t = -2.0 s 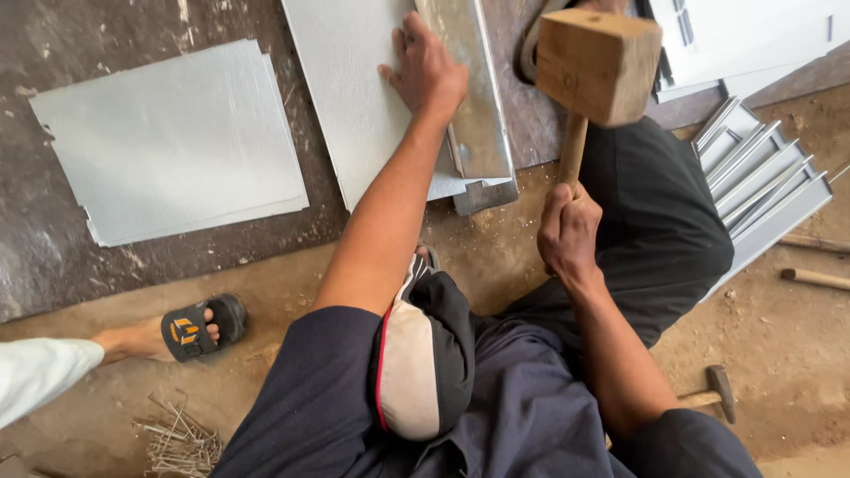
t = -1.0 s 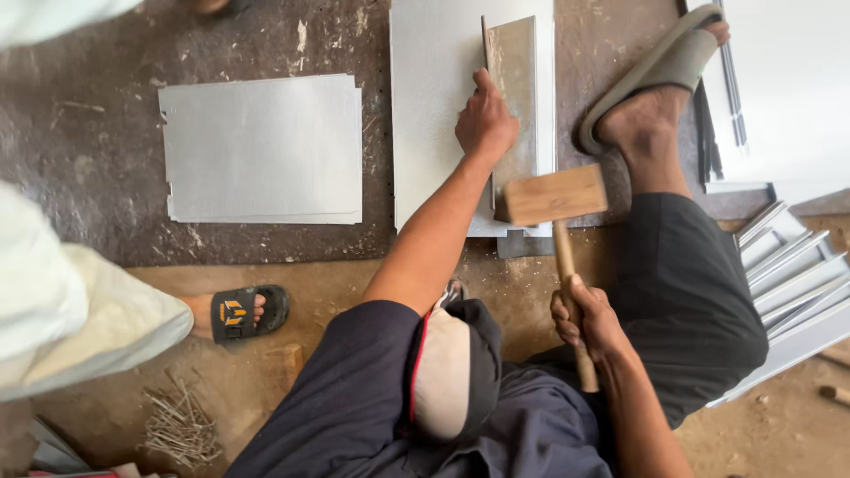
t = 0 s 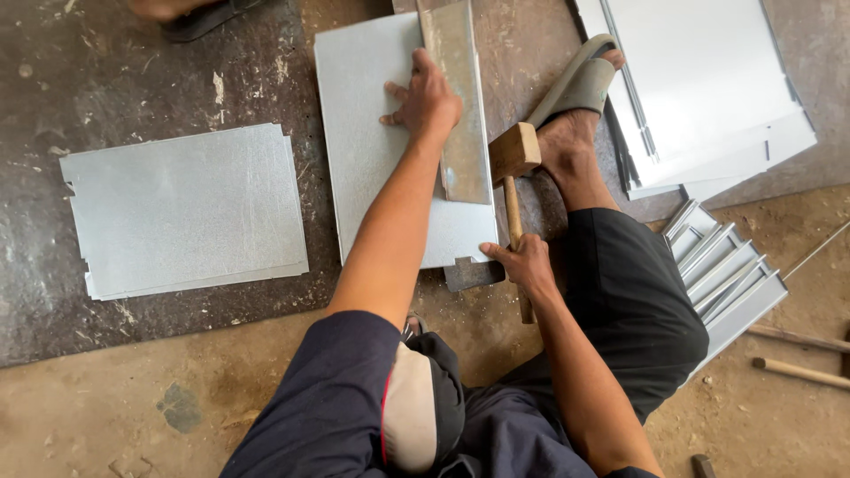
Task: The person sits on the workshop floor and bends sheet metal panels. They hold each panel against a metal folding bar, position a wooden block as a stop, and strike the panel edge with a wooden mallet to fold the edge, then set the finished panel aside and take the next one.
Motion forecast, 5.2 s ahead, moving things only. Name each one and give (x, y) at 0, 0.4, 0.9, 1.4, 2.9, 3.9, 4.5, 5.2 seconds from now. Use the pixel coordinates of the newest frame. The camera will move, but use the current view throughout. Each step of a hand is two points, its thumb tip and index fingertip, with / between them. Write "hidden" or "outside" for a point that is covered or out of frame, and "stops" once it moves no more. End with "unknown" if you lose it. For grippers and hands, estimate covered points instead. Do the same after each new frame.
wooden mallet: (511, 179) (520, 210) (513, 101) (520, 77) (524, 191) (528, 256) stops
metal folding bar: (458, 104) (453, 145) (456, 144) (455, 147) (456, 138) (284, 386) (297, 372) (297, 372)
notched sheet metal panel: (402, 143) (402, 186) (404, 181) (406, 181) (403, 180) (383, 187) (427, 157) (382, 261)
left hand: (440, 97)/(422, 63) (427, 126)/(399, 82) (434, 113)/(400, 79) (438, 117)/(406, 79) (433, 108)/(407, 77) (280, 345)/(257, 336) (377, 284)/(383, 275) (302, 295)/(298, 281)
right hand: (483, 248)/(512, 267) (490, 283)/(528, 302) (528, 148)/(517, 173) (523, 136)/(515, 164) (535, 243)/(519, 277) (435, 249)/(458, 250) (453, 260)/(458, 264) (503, 288)/(520, 293)

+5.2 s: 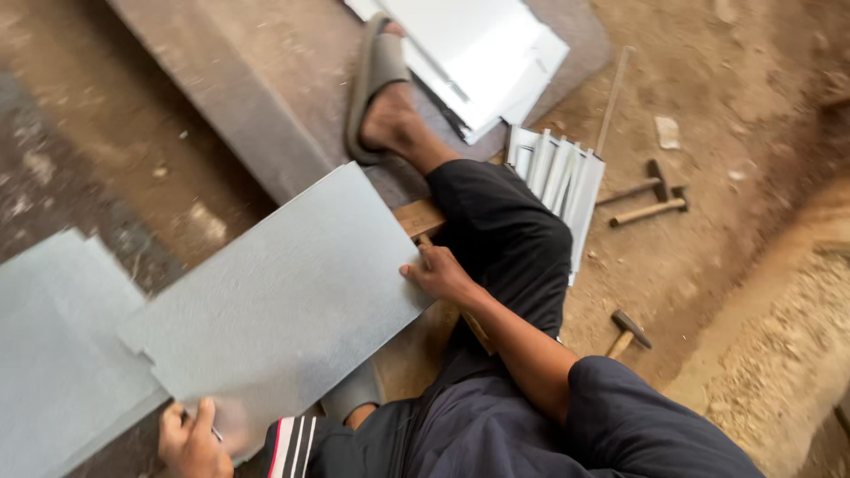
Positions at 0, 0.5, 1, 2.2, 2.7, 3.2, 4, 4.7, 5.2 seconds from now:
notched sheet metal panel: (279, 308) (215, 321) outside (52, 339) stops
notched sheet metal panel: (465, 33) (465, 33) hidden (468, 40) (472, 47) (468, 44) (470, 82) (245, 187) (258, 182)
left hand: (204, 393)/(192, 383) (115, 395)/(100, 393) outside (122, 440)/(76, 443) unknown
right hand: (407, 269)/(425, 265) (391, 289)/(404, 275) (220, 312)/(221, 311) (472, 89)/(470, 92) (471, 100)/(470, 103) (477, 98)/(474, 104) (428, 224)/(437, 222) (363, 216)/(368, 212) (375, 226)/(363, 204)

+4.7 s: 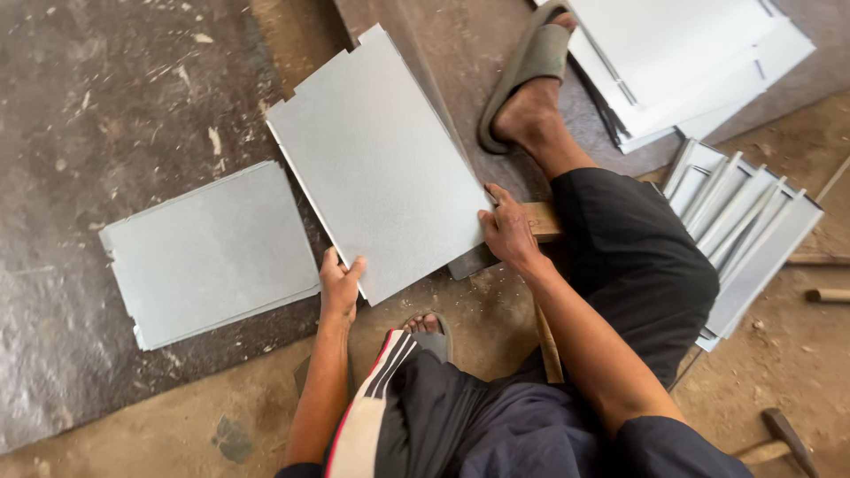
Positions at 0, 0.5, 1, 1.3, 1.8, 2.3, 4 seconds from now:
wooden mallet: (539, 232) (539, 232) (539, 232) (539, 232) (539, 232) (539, 232) (515, 247)
metal folding bar: (308, 374) (308, 374) (319, 379) (293, 371) (408, 185) hidden hidden
notched sheet metal panel: (379, 162) (384, 162) (386, 162) (385, 164) (393, 188) (386, 180) hidden
left hand: (361, 259)/(351, 244) (337, 291)/(311, 270) (315, 385)/(289, 375) (282, 375)/(263, 367) (379, 155)/(360, 139) unknown
right hand: (482, 211)/(490, 208) (490, 224)/(485, 199) (488, 225)/(483, 214) (491, 226)/(491, 221) (493, 225)/(515, 224) (488, 227)/(498, 228) (530, 313)/(530, 338)

